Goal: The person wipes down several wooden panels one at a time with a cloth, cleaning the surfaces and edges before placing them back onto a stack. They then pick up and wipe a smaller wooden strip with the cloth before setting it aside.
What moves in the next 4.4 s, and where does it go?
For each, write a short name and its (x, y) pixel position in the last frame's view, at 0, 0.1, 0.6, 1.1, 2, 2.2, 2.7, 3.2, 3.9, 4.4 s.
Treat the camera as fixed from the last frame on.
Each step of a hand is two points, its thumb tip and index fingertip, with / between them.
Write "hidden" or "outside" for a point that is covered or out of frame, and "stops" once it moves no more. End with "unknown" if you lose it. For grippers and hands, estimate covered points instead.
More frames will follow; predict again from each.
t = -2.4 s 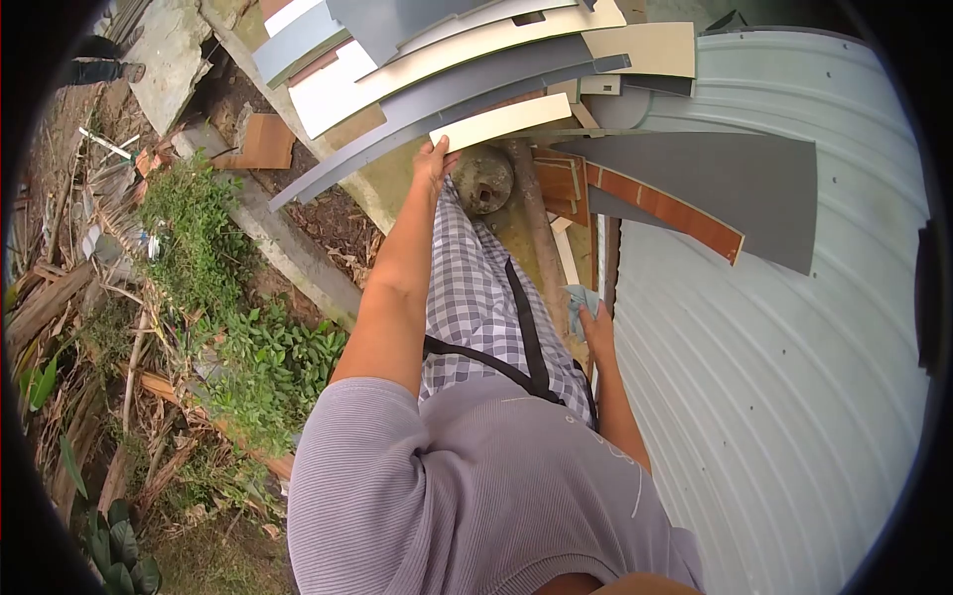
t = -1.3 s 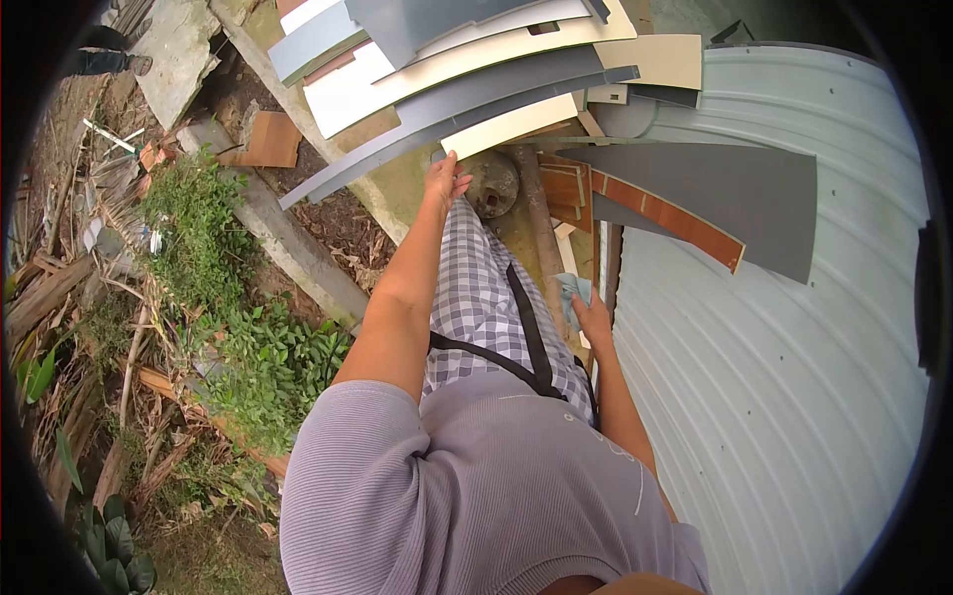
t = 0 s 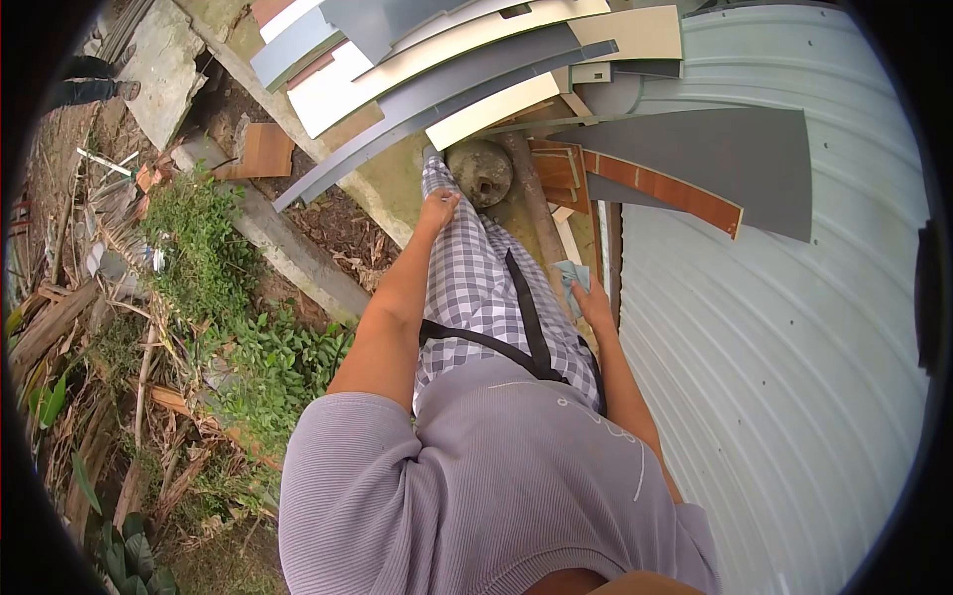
light blue cloth: (572, 280) (571, 280) (567, 279) (574, 274) (572, 275) (571, 274) (564, 263) (556, 244) (565, 257) (567, 258)
left hand: (457, 194)/(450, 196) (457, 196)/(450, 199) (454, 195)/(448, 196) (460, 196)/(453, 199) (463, 196)/(456, 198) (462, 197)/(456, 198) (456, 190)/(450, 191) (423, 147)/(415, 149) (442, 129)/(437, 137) (451, 114)/(452, 122)
right hand: (574, 282)/(579, 273) (573, 283)/(578, 274) (571, 282)/(578, 273) (575, 280)/(582, 271) (573, 283)/(582, 272) (572, 283)/(581, 273) (568, 270)/(575, 261) (558, 250)/(568, 239) (566, 263)/(574, 253) (569, 263)/(574, 253)

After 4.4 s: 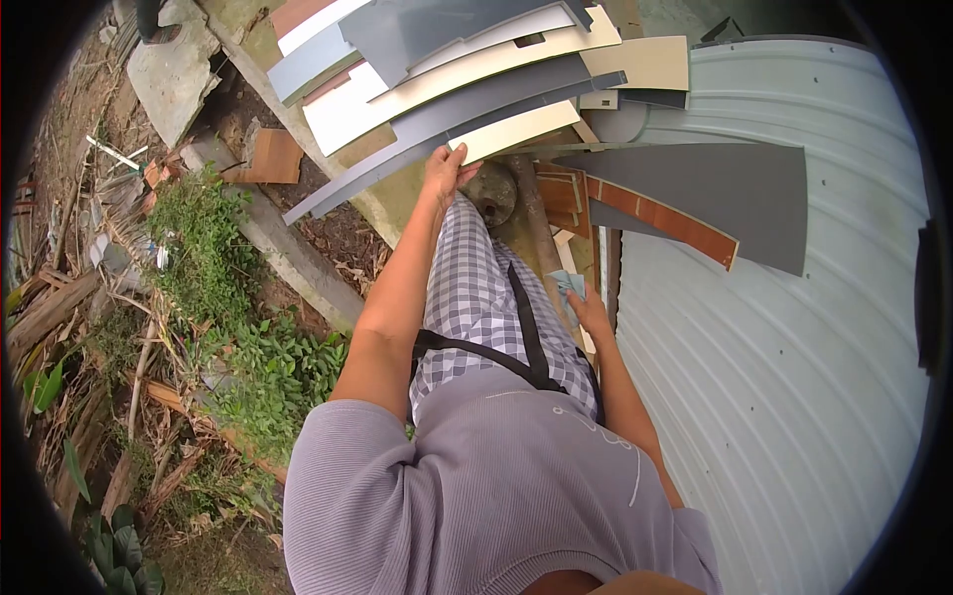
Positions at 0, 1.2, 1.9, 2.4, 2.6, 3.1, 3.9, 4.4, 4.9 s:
light blue cloth: (567, 286) (640, 284) (558, 276) (590, 247) (578, 225) (566, 223) (610, 279) (625, 312) (628, 252)
short cream wooden strip: (514, 131) (492, 93) stops
left hand: (464, 143)/(464, 150) (450, 218)/(442, 216) (439, 210)/(431, 211) (446, 185)/(435, 187) (451, 171)/(439, 173) (443, 188)/(431, 190) (473, 230)/(460, 229) (489, 240)/(474, 235) (473, 244)/(459, 241)
right hand: (568, 291)/(574, 281) (641, 285)/(642, 281) (561, 278)/(565, 272) (592, 248)/(598, 247) (582, 225)/(587, 223) (568, 223)/(573, 220) (613, 281)/(619, 275) (628, 314)/(634, 306) (632, 252)/(638, 245)

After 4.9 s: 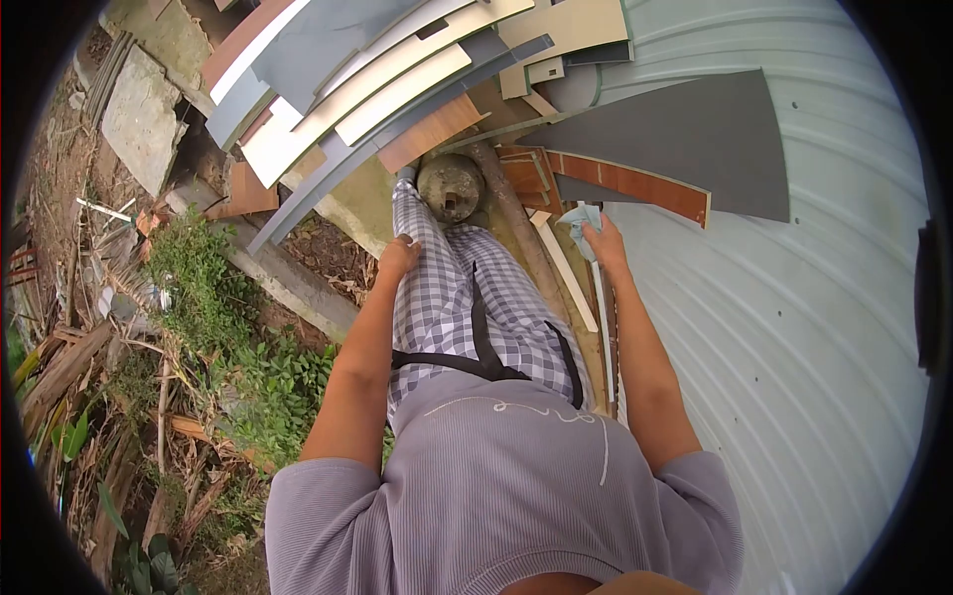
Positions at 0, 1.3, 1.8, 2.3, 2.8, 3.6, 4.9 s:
light blue cloth: (581, 225) (623, 33) (619, 50) (667, 155) (651, 265) (540, 282) (463, 150)
notched beige panel with green edges: (569, 25) (583, 22) (580, 33) (595, 105) (568, 205) (486, 251) (433, 164)
left hand: (420, 244)/(408, 243) (397, 212)/(392, 217) (396, 214)/(391, 219) (400, 227)/(395, 228) (423, 239)/(414, 232) (496, 289)/(480, 227) (417, 166)/(407, 164)
right hand: (584, 225)/(593, 215) (609, 24)/(622, 29) (610, 38)/(620, 42) (659, 134)/(660, 136) (642, 257)/(644, 249) (556, 292)/(548, 270) (460, 152)/(473, 143)

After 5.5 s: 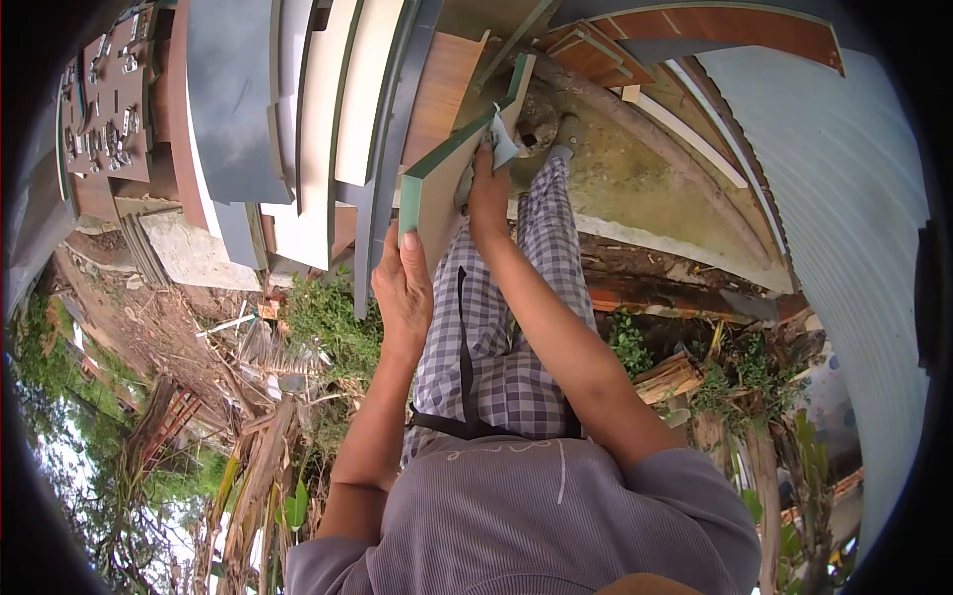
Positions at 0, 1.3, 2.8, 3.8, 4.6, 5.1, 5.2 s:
light blue cloth: (500, 141) (527, 92) (505, 168) (390, 327) (400, 363) (444, 390) (469, 371)
notched beige panel with green edges: (459, 167) (478, 155) (472, 188) (417, 349) (416, 288) (443, 316) (443, 315)
left hand: (408, 232)/(409, 221) (444, 242)/(431, 253) (479, 267)/(444, 241) (322, 350)/(367, 269) (421, 316)/(407, 267) (459, 317)/(453, 264) (454, 309)/(449, 263)
right hand: (485, 150)/(488, 141) (536, 73)/(533, 83) (498, 182)/(491, 166) (422, 341)/(387, 332) (439, 359)/(392, 375) (481, 392)/(463, 398) (513, 372)/(488, 381)

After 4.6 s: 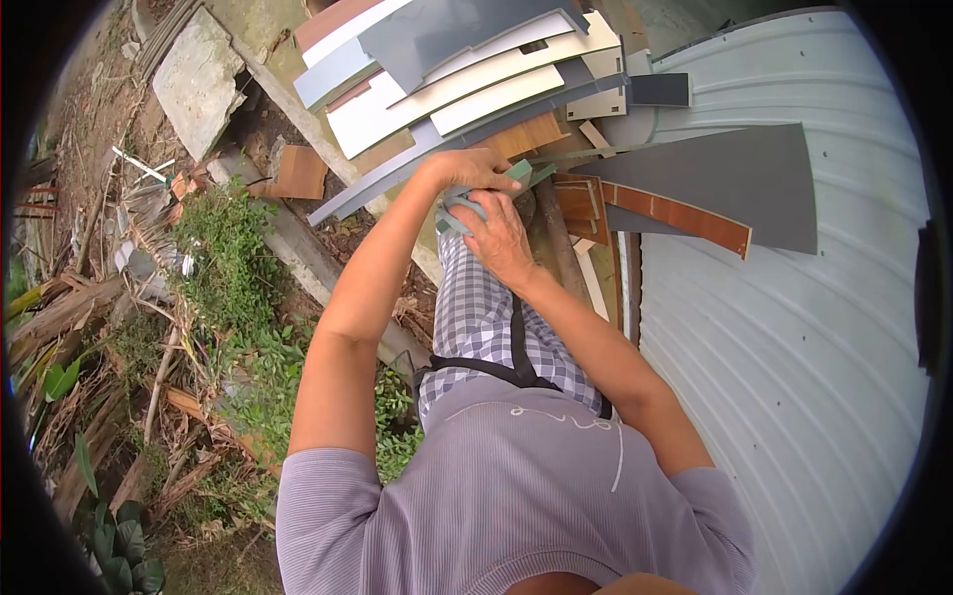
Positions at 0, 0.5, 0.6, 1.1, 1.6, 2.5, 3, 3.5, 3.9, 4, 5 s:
light blue cloth: (456, 213) (447, 265) (461, 273) (579, 268) (601, 264) (605, 271) (619, 283) (630, 294) (636, 277) (636, 276) (661, 257)
notched beige panel with green edges: (514, 181) (502, 209) (500, 208) (528, 193) (540, 199) (553, 215) (578, 237) (606, 241) (621, 227) (621, 225) (630, 208)
left hand: (521, 188)/(501, 175) (543, 202)/(531, 192) (543, 197)/(530, 190) (533, 212)/(528, 189) (541, 218)/(544, 194) (579, 245)/(598, 232) (608, 263)/(619, 260) (637, 268)/(634, 265) (648, 255)/(648, 255) (648, 254)/(647, 254) (436, 275)/(426, 268)
right hand: (471, 237)/(457, 209) (472, 286)/(457, 280) (489, 296)/(472, 288) (580, 287)/(583, 267) (599, 280)/(606, 260) (597, 269)/(619, 238) (616, 290)/(631, 270) (637, 288)/(648, 276) (645, 273)/(652, 270) (647, 271)/(651, 269) (669, 243)/(670, 245)

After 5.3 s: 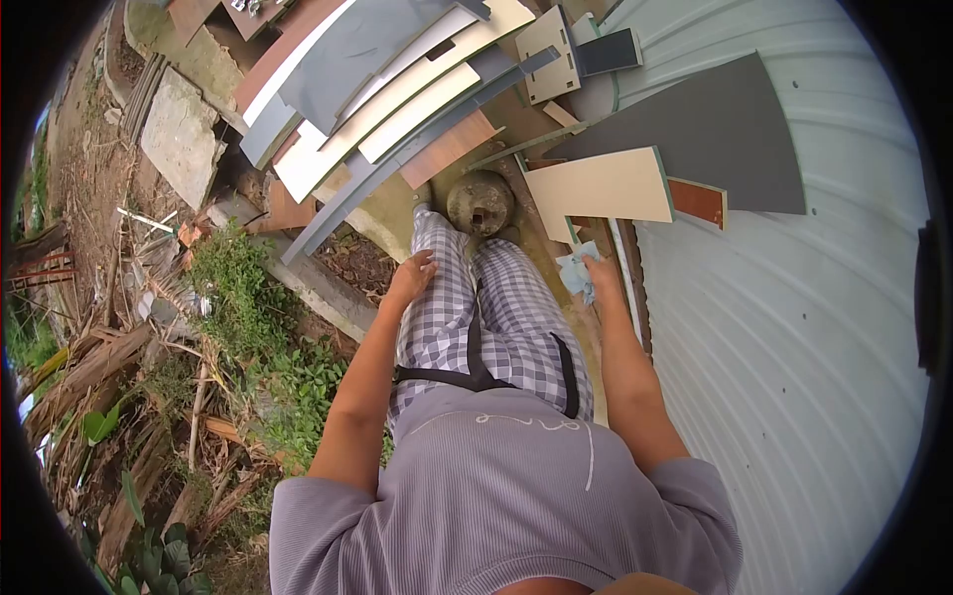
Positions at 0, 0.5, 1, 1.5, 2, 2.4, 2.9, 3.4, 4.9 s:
light blue cloth: (578, 271) (565, 250) (560, 123) (605, 76) outside (362, 13) (284, 68) outside (354, 25)
left hand: (436, 264)/(429, 252) (397, 229)/(391, 223) (390, 207)/(387, 206) (415, 224)/(410, 223) (349, 90)/(338, 72) (341, 78)/(312, 69) (341, 87)/(312, 75) (346, 78)/(309, 64) (279, 100)/(306, 111)
right hand: (581, 254)/(579, 257) (569, 229)/(567, 236) (566, 99)/(570, 111) (616, 55)/(620, 70) outside (363, 34)/(357, 16) (289, 85)/(278, 74) outside (363, 43)/(349, 26)

